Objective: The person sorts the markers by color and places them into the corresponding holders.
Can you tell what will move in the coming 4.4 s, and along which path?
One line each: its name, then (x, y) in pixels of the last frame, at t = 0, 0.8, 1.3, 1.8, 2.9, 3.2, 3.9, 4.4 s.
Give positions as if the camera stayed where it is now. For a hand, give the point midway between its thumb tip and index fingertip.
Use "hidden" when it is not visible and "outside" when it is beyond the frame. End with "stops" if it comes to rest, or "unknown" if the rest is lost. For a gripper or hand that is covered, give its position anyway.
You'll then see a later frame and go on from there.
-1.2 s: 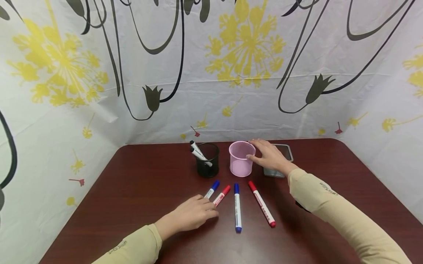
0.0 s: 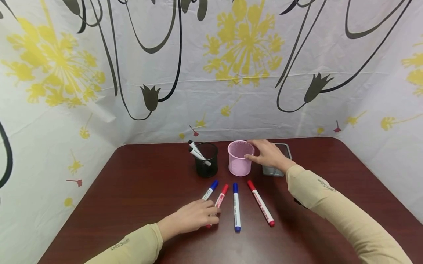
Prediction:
red-capped white marker: (218, 204) (217, 208) (218, 205) (219, 204) (225, 197) (224, 193) (222, 186) (224, 180)
left hand: (218, 222) (220, 218) (225, 213) (227, 207) (232, 190) (231, 186) (229, 179) (229, 172)

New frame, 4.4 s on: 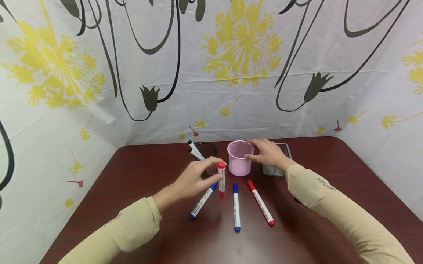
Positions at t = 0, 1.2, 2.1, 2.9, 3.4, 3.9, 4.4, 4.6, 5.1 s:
red-capped white marker: (222, 180) (229, 163) (230, 146) (234, 132) (237, 127) (240, 128) (238, 137) (237, 142) (235, 150)
left hand: (228, 172) (234, 154) (235, 135) (239, 120) (242, 115) (244, 117) (242, 126) (241, 132) (239, 140)

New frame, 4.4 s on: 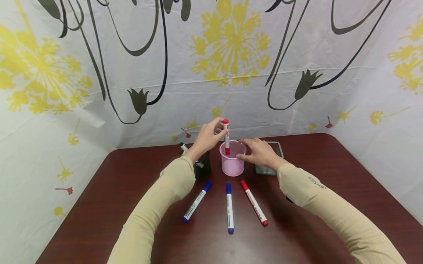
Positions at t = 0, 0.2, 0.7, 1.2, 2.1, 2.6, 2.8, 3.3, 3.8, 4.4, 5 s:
red-capped white marker: (227, 138) (226, 143) (225, 151) (225, 156) stops
left hand: (232, 127) (231, 133) (230, 140) (230, 147) (242, 162) (257, 201) (260, 211) (265, 220) (267, 221) (264, 219) (265, 223)

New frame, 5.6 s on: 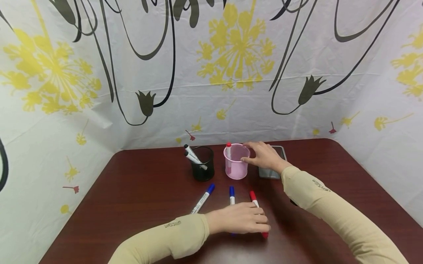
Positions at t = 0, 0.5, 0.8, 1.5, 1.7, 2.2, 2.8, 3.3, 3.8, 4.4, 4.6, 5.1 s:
red-capped white marker: (258, 213) (259, 215) (258, 217) (255, 217) (255, 216) (249, 206) (240, 189) (232, 179) (227, 166) (226, 155) (227, 151) (229, 145)
left hand: (269, 229) (269, 230) (268, 227) (263, 219) (263, 217) (258, 200) (246, 181) (237, 170) (232, 156) (230, 143) (231, 139) (234, 133)

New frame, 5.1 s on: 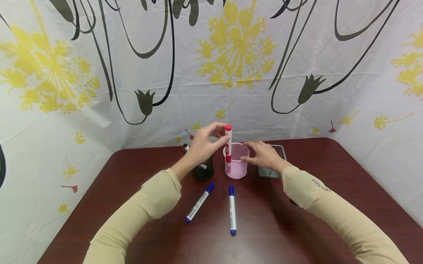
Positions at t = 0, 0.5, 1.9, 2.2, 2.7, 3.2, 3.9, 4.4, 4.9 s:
red-capped white marker: (229, 144) (232, 138) (236, 134) (235, 140) (234, 146) (235, 152) (234, 158) stops
left hand: (234, 132) (238, 127) (241, 122) (240, 128) (240, 136) (240, 142) (239, 147) (238, 147) (233, 146)

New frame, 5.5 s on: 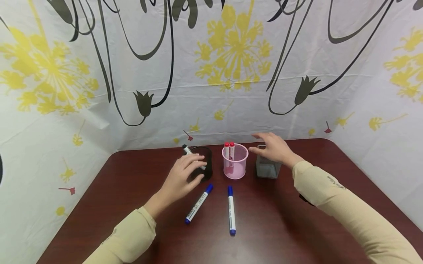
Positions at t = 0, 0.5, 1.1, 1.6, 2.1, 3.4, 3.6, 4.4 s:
blue-capped white marker: (199, 204) (199, 204) (201, 204) (202, 204) (204, 205) (209, 200) (211, 198) (222, 191)
left hand: (209, 170) (204, 194) (205, 210) (203, 216) (208, 215) (217, 199) (219, 197) (230, 188)
right hand: (255, 142) (275, 144) (281, 152) stops

